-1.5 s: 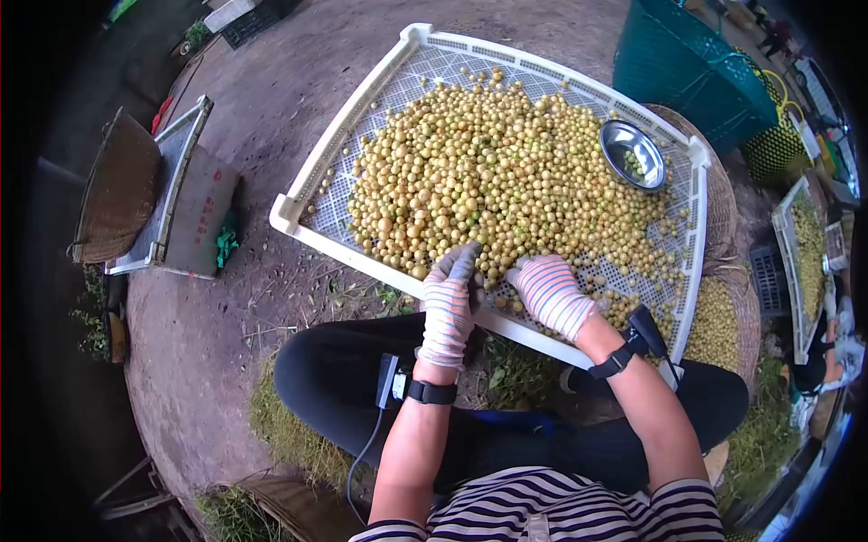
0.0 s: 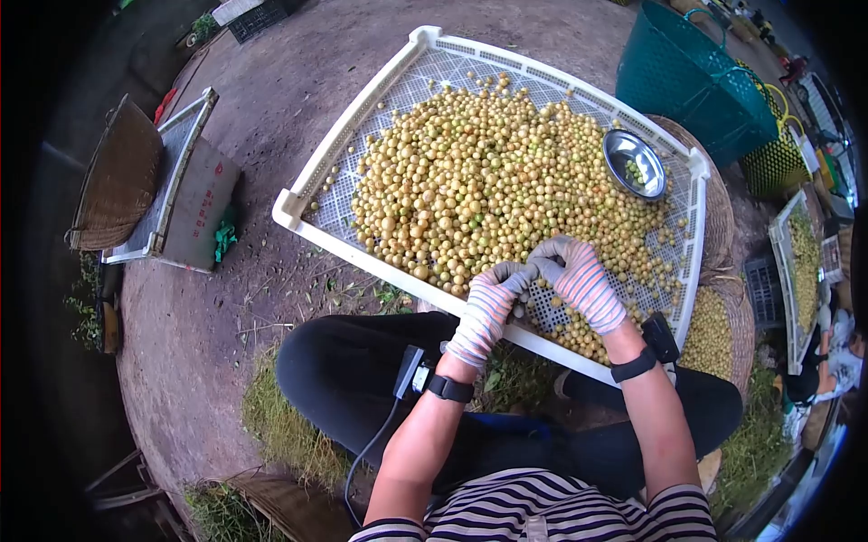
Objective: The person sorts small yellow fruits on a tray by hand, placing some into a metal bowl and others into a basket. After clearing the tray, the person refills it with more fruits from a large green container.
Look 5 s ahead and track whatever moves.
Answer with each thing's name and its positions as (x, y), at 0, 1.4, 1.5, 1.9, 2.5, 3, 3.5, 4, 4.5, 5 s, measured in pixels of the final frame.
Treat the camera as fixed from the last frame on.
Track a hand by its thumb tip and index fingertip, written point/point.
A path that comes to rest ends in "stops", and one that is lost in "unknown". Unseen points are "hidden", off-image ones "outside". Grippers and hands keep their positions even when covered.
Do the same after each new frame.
left hand: (533, 267)/(533, 280) (553, 288)/(559, 294) (552, 289)/(559, 293) (550, 290)/(559, 294) (568, 295)/(575, 307) (559, 294)/(570, 300) (495, 257)/(514, 263) (487, 257)/(502, 258) (492, 259)/(508, 261) (505, 262)/(527, 268)
right hand: (536, 259)/(535, 262) (600, 326)/(608, 316) (591, 325)/(602, 316) (602, 324)/(601, 321) (593, 337)/(599, 336) (591, 322)/(596, 318) (586, 320)/(588, 308) (559, 310)/(562, 305) (548, 261)/(545, 261) (548, 273)/(548, 270)

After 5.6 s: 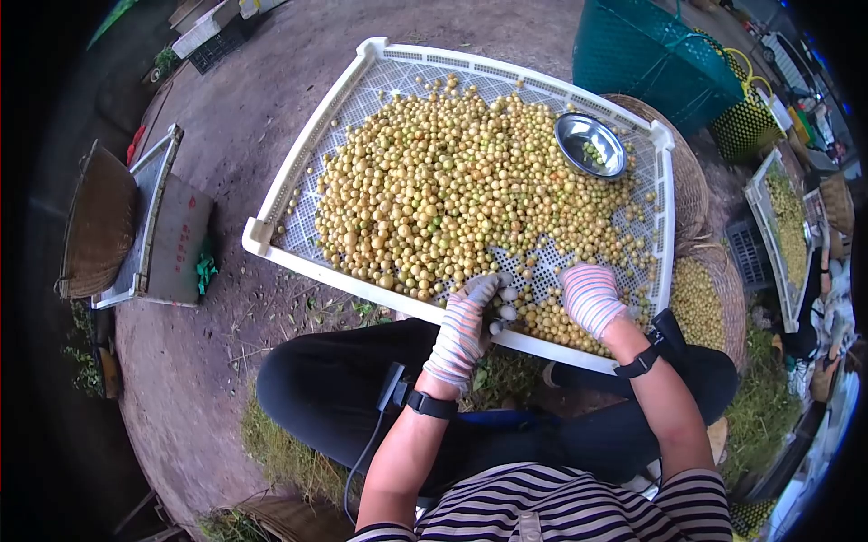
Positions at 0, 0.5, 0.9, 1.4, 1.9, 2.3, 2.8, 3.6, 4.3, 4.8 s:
handful of small greenish fruits: (494, 308) (505, 308) (517, 320) (522, 341) (513, 330) hidden hidden hidden hidden hidden
left hand: (489, 277)/(507, 280) (486, 275)/(520, 282) (509, 284)/(534, 293) (532, 307)/(548, 317) (515, 287)/(525, 294) (524, 289)/(530, 293) (531, 305)/(529, 294) (516, 286)/(513, 277) (547, 295)/(541, 279) (548, 304)/(546, 283)
right hand: (572, 295)/(572, 286) (584, 291)/(585, 286) (536, 278)/(535, 264) (517, 252)/(518, 241) (522, 282)/(524, 280) (527, 285)/(527, 285) (527, 266)/(527, 260) (533, 277)/(536, 277) (548, 280)/(547, 279) (554, 289)/(553, 293)

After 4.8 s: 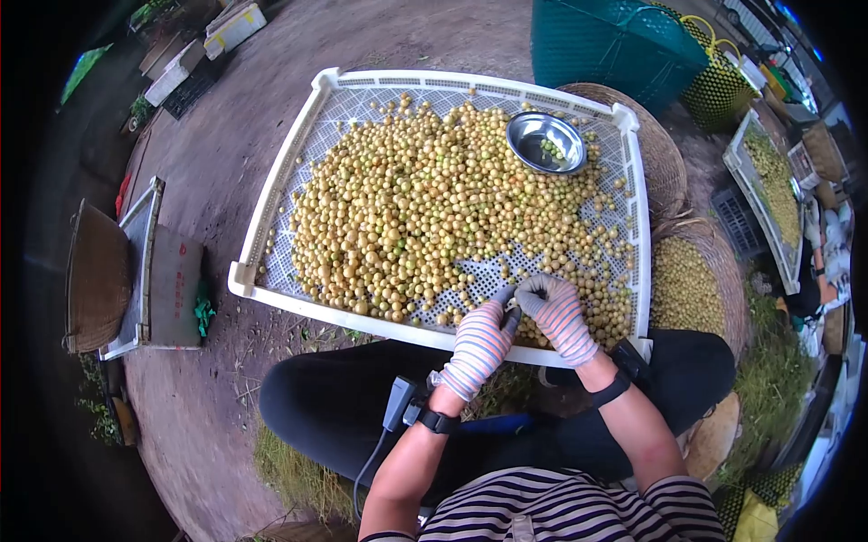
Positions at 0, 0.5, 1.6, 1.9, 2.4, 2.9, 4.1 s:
handful of small greenish fruits: hidden (506, 174) (555, 147) stops
left hand: (516, 311)/(512, 290) (496, 137)/(517, 139) (551, 328)/(548, 301) (536, 301)/(540, 299) (503, 262)/(536, 273) (549, 291)/(557, 291) (545, 287)/(555, 293)
right hand: (518, 296)/(518, 299) (560, 344)/(563, 333) (560, 315)/(561, 312) (564, 337)/(568, 337) (582, 264)/(582, 263) (603, 272)/(603, 266) (585, 243)/(589, 246)

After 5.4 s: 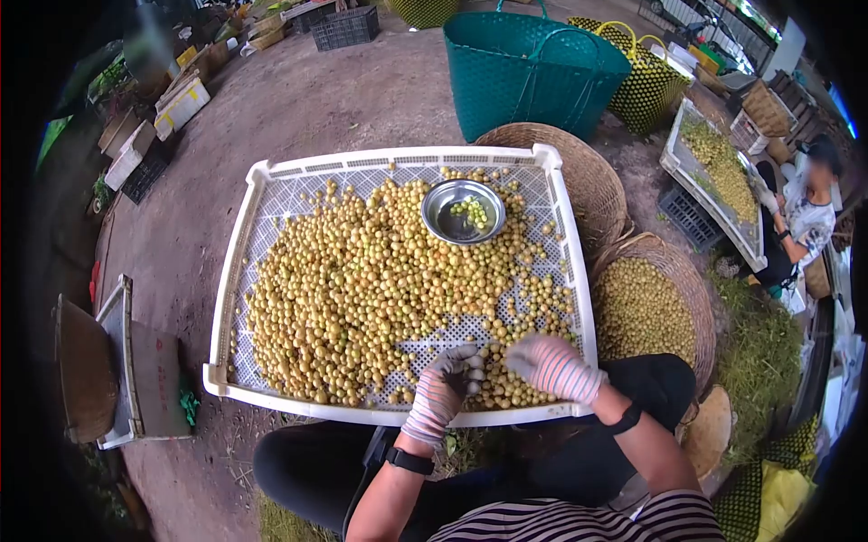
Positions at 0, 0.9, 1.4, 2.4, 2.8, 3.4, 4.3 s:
left hand: (461, 358)/(473, 348) (480, 363)/(491, 361) (484, 363)/(495, 360) (502, 387)/(496, 378) (498, 380)/(492, 358) (482, 366)/(481, 363) (492, 374)/(483, 355)
right hand: (509, 364)/(513, 360) (534, 328)/(538, 317) (532, 328)/(532, 324) (512, 333)/(512, 323) (496, 374)/(503, 371) (519, 351)/(514, 310) (492, 359)/(498, 358)

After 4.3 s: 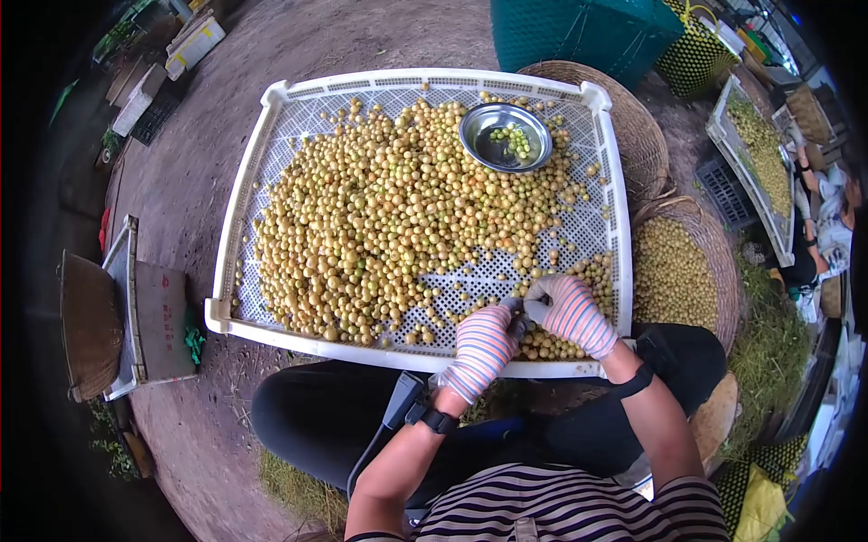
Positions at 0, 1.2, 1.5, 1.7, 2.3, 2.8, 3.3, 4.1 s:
left hand: (524, 321)/(517, 298) (514, 335)/(509, 320) (509, 318)/(501, 296) (519, 315)/(508, 300) (505, 328)/(504, 323) (499, 303)/(495, 303) (488, 288)/(503, 293) (496, 290)/(514, 297)
right hand: (528, 304)/(533, 303) (518, 326)/(530, 324) (533, 330)/(542, 324) (521, 273)/(510, 245) (567, 261)/(557, 252) (534, 253)/(534, 249) (528, 285)/(523, 271) (555, 294)/(556, 289)

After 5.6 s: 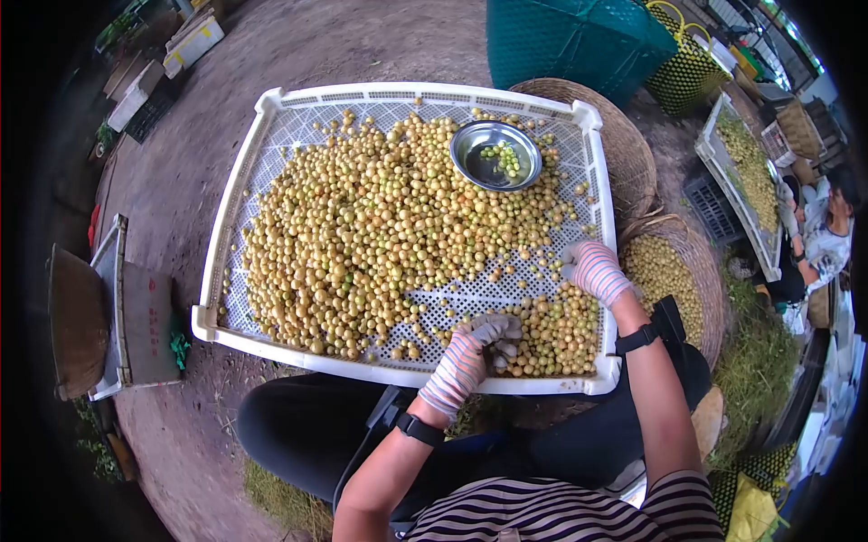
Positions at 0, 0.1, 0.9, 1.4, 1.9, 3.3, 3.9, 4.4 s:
left hand: (500, 323)/(513, 322) (498, 320)/(512, 322) (526, 351)/(512, 339) (526, 353)/(516, 339) (518, 344)/(508, 329) (512, 340)/(526, 354) (481, 307)/(487, 305) (496, 319)/(507, 334)
right hand: (566, 270)/(567, 262) (569, 279)/(570, 275) (531, 347)/(538, 348) (594, 285)/(593, 279) (585, 280)/(588, 275) (538, 316)/(524, 301) (492, 275)/(493, 273) (505, 317)/(504, 319)

